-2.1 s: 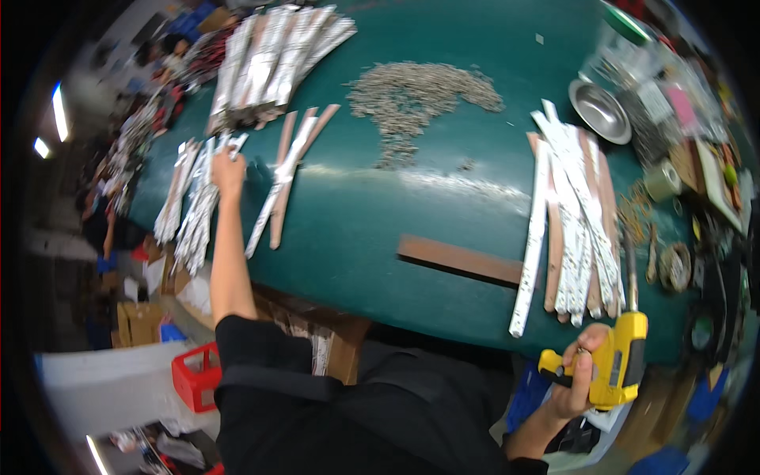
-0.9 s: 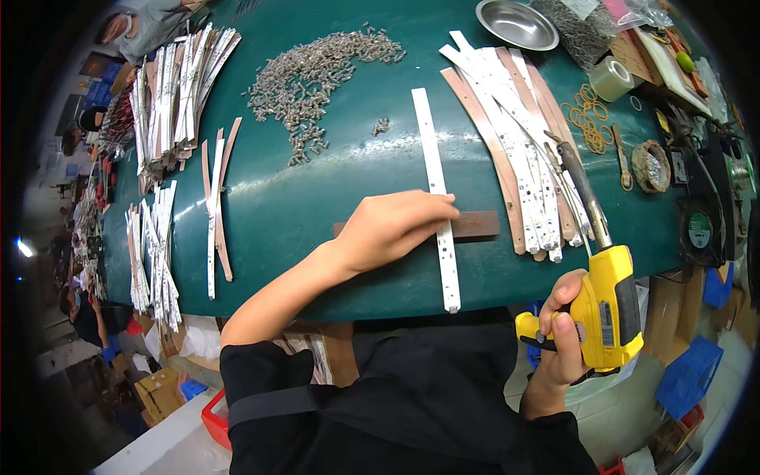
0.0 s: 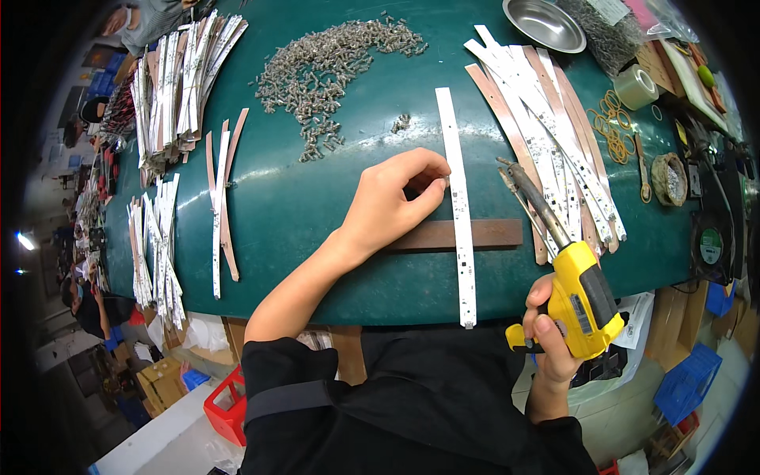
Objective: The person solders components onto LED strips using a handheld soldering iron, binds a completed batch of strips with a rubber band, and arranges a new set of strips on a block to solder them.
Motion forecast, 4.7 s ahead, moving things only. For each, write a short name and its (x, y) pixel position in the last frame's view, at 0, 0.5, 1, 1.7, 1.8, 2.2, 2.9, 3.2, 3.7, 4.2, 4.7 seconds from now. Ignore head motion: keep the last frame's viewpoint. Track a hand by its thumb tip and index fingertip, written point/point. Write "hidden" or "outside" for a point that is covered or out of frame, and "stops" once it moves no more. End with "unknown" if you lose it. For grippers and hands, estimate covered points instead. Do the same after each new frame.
yellow soldering gun: (582, 294) (577, 294) (577, 295) (576, 297) (576, 297) (574, 294) (567, 284) (596, 292) (626, 231) (627, 224) (514, 298)
white LED strip: (460, 204) (459, 205) (460, 207) (463, 210) (463, 210) (462, 209) (464, 210) (464, 208) (463, 208) (461, 210) (326, 179)
left hand: (442, 183)/(444, 173) (437, 188)/(445, 179) (437, 189)/(444, 182) (442, 193)/(449, 186) (442, 194)/(450, 187) (443, 197)/(450, 187) (444, 193)/(446, 185) (446, 194)/(448, 186) (442, 194)/(444, 184) (457, 303)/(490, 271) (343, 232)/(358, 222)

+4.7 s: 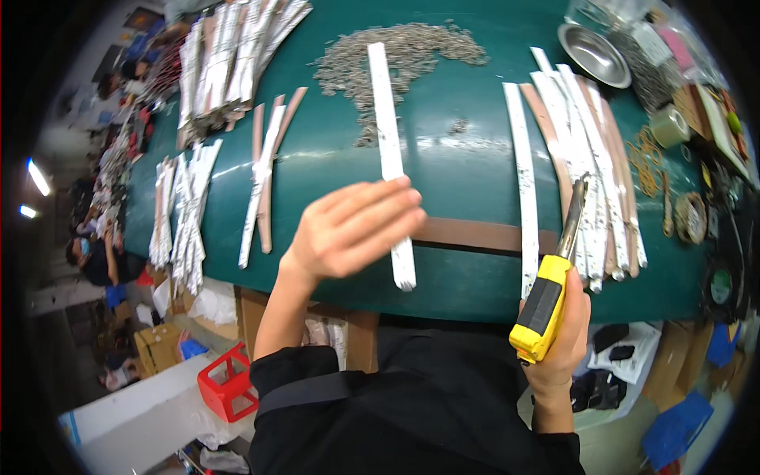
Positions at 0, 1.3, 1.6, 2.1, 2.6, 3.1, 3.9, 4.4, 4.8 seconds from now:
yellow soldering gun: (544, 303) (624, 304) (616, 306) (612, 303) (612, 303) (608, 303) (599, 254) (593, 289) (590, 290)
white LED strip: (391, 164) (258, 199) stops
white LED strip: (526, 188) (492, 195) (492, 195) (492, 196) (492, 195) (499, 210) stops
left hand: (393, 219)/(412, 210) (422, 118)/(422, 111) (478, 172)/(481, 163) (480, 172)/(482, 163) (481, 175)/(480, 170) (481, 189)/(487, 182) (483, 195)/(484, 188) (487, 195)/(487, 183) unknown
right hand: (528, 303)/(576, 270) (588, 325)/(609, 269) (581, 326)/(605, 270) (577, 321)/(601, 267) (578, 321)/(601, 269) (572, 324)/(595, 269) (580, 277)/(574, 225) (559, 312)/(583, 249) (558, 313)/(578, 251)

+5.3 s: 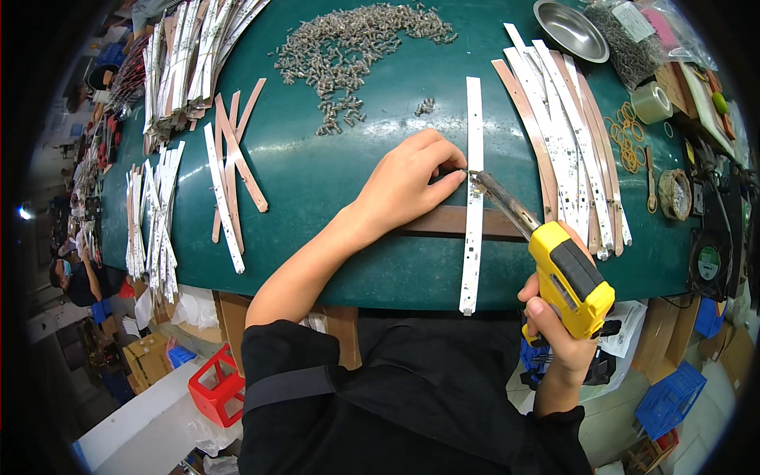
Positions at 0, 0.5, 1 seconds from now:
yellow soldering gun: (568, 275) (567, 272) (590, 281)
right hand: (531, 302)/(557, 229) (534, 296)/(559, 224) (553, 306)/(580, 231)

